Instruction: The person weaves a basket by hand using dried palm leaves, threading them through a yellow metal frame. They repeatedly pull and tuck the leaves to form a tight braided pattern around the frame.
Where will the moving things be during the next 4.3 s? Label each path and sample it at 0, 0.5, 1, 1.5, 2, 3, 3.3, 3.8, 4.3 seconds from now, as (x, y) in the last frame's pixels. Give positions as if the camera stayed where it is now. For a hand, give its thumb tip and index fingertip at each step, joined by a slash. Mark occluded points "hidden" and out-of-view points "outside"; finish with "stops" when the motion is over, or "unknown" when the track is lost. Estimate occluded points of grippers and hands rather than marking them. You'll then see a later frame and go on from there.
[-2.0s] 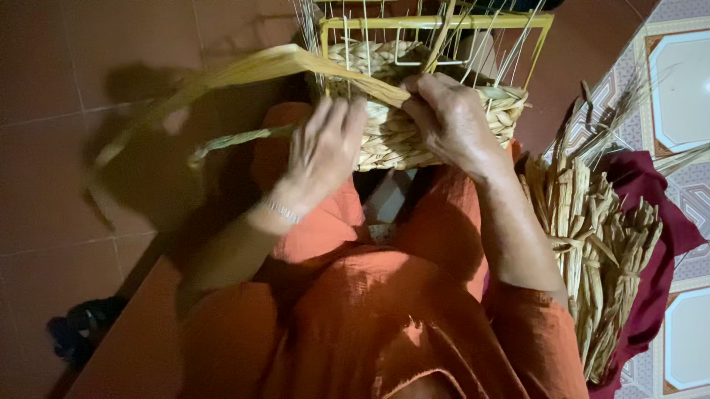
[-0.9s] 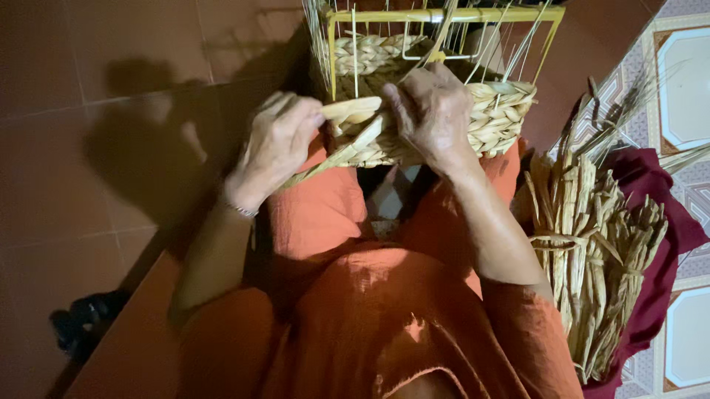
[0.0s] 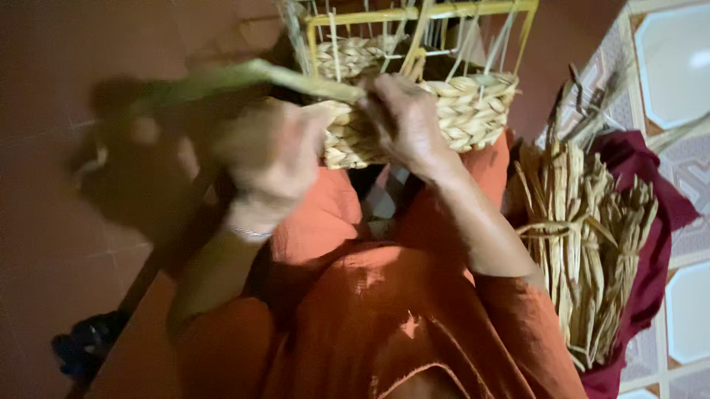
yellowish dried leaf strand: (322, 111) (348, 119) (301, 153) (316, 144) (171, 113) (474, 1) (344, 20) (366, 37) (227, 89)
greenish dried leaf strand: (250, 72) (268, 102) (298, 122) (280, 110) (274, 129) stops
left hand: (323, 121)/(311, 105) (340, 100)/(343, 88) (293, 111)/(289, 103) (306, 161)/(294, 144) (266, 117)/(263, 107) (303, 71)/(315, 54) (300, 59)/(307, 57) (259, 58)/(261, 63) (118, 100)/(159, 77)
right hand: (363, 93)/(366, 94) (374, 85)/(370, 85) (353, 88)/(358, 96) (342, 103)/(335, 78) (339, 84)/(345, 83) (390, 107)/(387, 98) (509, 87)/(510, 81) (480, 85)/(486, 84) (476, 82)/(477, 77)

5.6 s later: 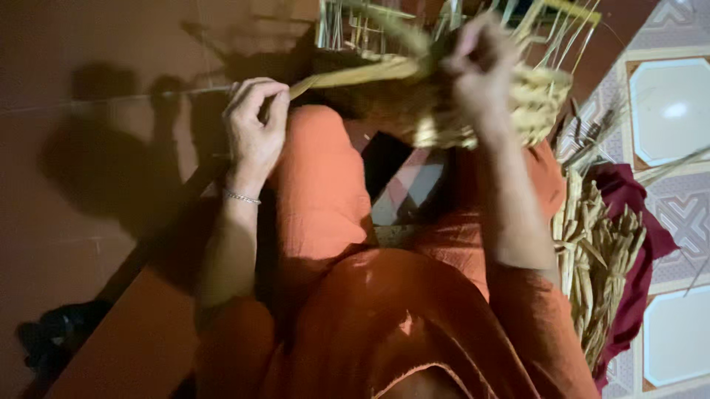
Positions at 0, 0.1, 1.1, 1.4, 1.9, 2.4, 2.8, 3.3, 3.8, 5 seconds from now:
woven basket with yellow metal frame: (449, 72) (444, 63) (466, 119) (488, 98) (457, 109) (471, 101) (456, 100) (476, 103) (456, 97) (468, 99)
yellowish dried leaf strand: (349, 75) (365, 63) (602, 159) (602, 159) (490, 161) (532, 153) (459, 170) (464, 217) (467, 195) (502, 105)
greenish dried leaf strand: (388, 24) (453, 15) (585, 97) (636, 132) (605, 115) (553, 49) (524, 75) (516, 109) (515, 143) (526, 152)
left hand: (283, 91)/(281, 87) (282, 90)/(282, 85) (336, 125)/(317, 63) (349, 98)/(337, 40) (308, 155)/(311, 136) (452, 166)/(463, 138) (542, 127)/(540, 122) (573, 174)/(585, 164) (503, 142)/(497, 141) (553, 125)/(552, 130)
right hand: (458, 66)/(466, 49) (499, 48)/(519, 39) (602, 162)/(617, 162) (620, 150)/(637, 155) (612, 157)/(627, 170) (608, 135)/(624, 118) (600, 140)/(603, 135) (584, 134)/(588, 131) (587, 121)/(585, 130) (579, 128)/(578, 126)

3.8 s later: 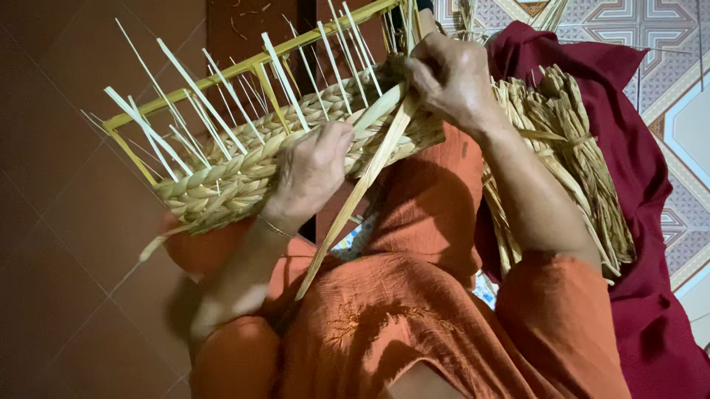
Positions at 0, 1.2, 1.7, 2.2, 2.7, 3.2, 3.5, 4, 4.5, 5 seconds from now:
yellowish dried leaf strand: (357, 194) (303, 118) (234, 180) (228, 209) (205, 203) (216, 217) (190, 231) (190, 231) (166, 245) (198, 171)
greenish dried leaf strand: (361, 124) (379, 122) (377, 136) (328, 197) (258, 89) (263, 84) (342, 107) (321, 132) (249, 259) (286, 241)
left hand: (351, 130)/(347, 133) (373, 89)/(377, 93) (302, 125)/(303, 119) (350, 197)/(349, 162) (331, 95)/(342, 80) (354, 116)/(362, 125) (336, 114)/(332, 93) (311, 153)/(305, 152) (249, 118)/(246, 116) (347, 82)/(344, 85)
right hand: (410, 55)/(417, 62) (399, 72)/(397, 71) (385, 86)/(394, 87) (369, 77)/(368, 66) (379, 99)/(379, 88) (381, 84)/(378, 82) (377, 102)/(375, 98) (368, 71)/(374, 78) (364, 110)/(355, 100) (367, 88)/(370, 87)

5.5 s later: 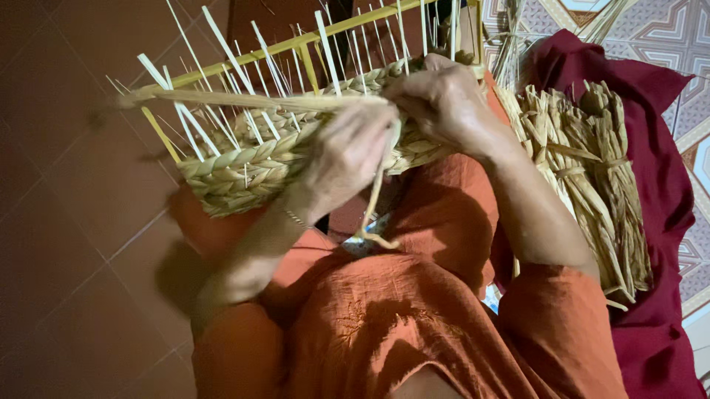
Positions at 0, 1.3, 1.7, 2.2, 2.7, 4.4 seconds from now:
yellowish dried leaf strand: (255, 101) (233, 199) (263, 172) (294, 145) (324, 181) (324, 181)
greenish dried leaf strand: (377, 183) (334, 208) (296, 145) (308, 77) (318, 129) (309, 117)
left hand: (387, 121)/(388, 117) (365, 166)/(363, 144) (348, 113)/(353, 91) (383, 120)/(380, 127) (321, 123)/(313, 122) (292, 124)/(297, 120)
right hand: (395, 100)/(393, 92) (373, 87)/(384, 61) (389, 100)/(387, 93) (396, 82)/(385, 90) (378, 86)/(387, 100) unknown

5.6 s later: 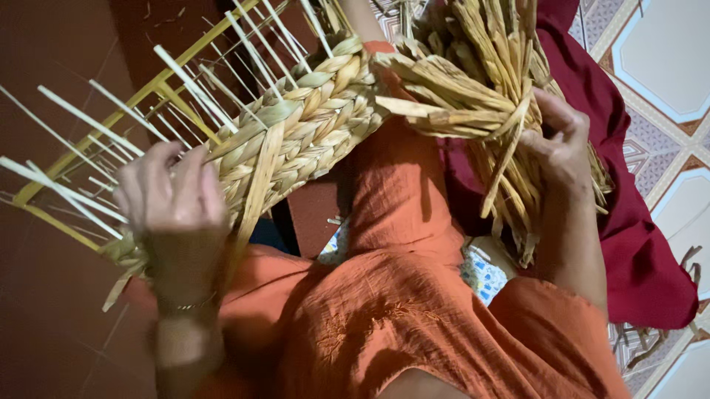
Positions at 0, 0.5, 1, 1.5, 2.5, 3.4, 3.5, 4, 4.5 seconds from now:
woven basket with yellow metal frame: (222, 127) (223, 139) (223, 139) (223, 139) (219, 146) (212, 139) (208, 138) (216, 138) (213, 141)
tied bundle of dried palm leaves: (510, 122) (491, 130) (495, 111) (520, 101) (480, 120) stops
yellowish dried leaf strand: (257, 188) (257, 188) (257, 188) (257, 188) (257, 188) (264, 164) (255, 166) (31, 189) (43, 220)
greenish dried leaf strand: (227, 144) (227, 144) (227, 144) (227, 144) (227, 144) (194, 202) (191, 200) (189, 233) hidden
long tan dried leaf strand: hidden (407, 127) (278, 120) (117, 111) (11, 296) (134, 235) (142, 226) (143, 251) hidden
left hand: (202, 164)/(204, 157) (359, 116)/(352, 124) (86, 136)/(91, 140) (117, 200)/(128, 196) (136, 190)/(143, 188) (259, 178)/(236, 167) (238, 188)/(222, 183) (232, 128)/(226, 126) (239, 152)/(244, 154)
right hand: (517, 136)/(524, 91) (502, 150)/(512, 105) (509, 122)/(524, 92) (551, 115)/(558, 90) (261, 97)/(260, 96) (256, 80)/(236, 63) (255, 88)/(222, 79) (258, 117)/(250, 112) (244, 104)/(237, 109)

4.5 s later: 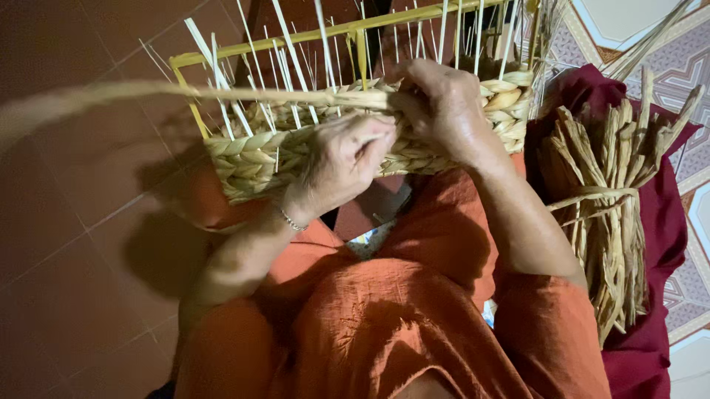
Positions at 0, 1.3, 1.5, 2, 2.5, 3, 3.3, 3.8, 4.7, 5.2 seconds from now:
yellowish dried leaf strand: (200, 93) (153, 156) (195, 171) (292, 188) stops
greenish dried leaf strand: hidden (328, 33) (385, 24) (428, 21) (429, 28) hidden hidden hidden (315, 126) (309, 137)
long tan dried leaf strand: hidden (176, 75) (367, 37) (389, 11) (411, 18) (397, 50) (384, 56) (380, 63) (313, 72) (301, 93)
left hand: (385, 123)/(386, 126) (348, 99)/(350, 96) (360, 85)/(368, 85) (367, 82)/(370, 68) (340, 95)/(348, 56) (349, 107)/(338, 94) (336, 109)/(331, 115) (327, 132)/(321, 136) (227, 112)/(241, 123) (215, 153)/(222, 153)
right hand: (402, 85)/(394, 86) (381, 88)/(389, 86) (397, 71)/(403, 62) (370, 106)/(378, 107) (387, 86)/(391, 52) (431, 80)/(429, 73) (522, 61)/(538, 34) (532, 58)/(517, 49) (539, 55)/(529, 45) (484, 54)/(494, 46)

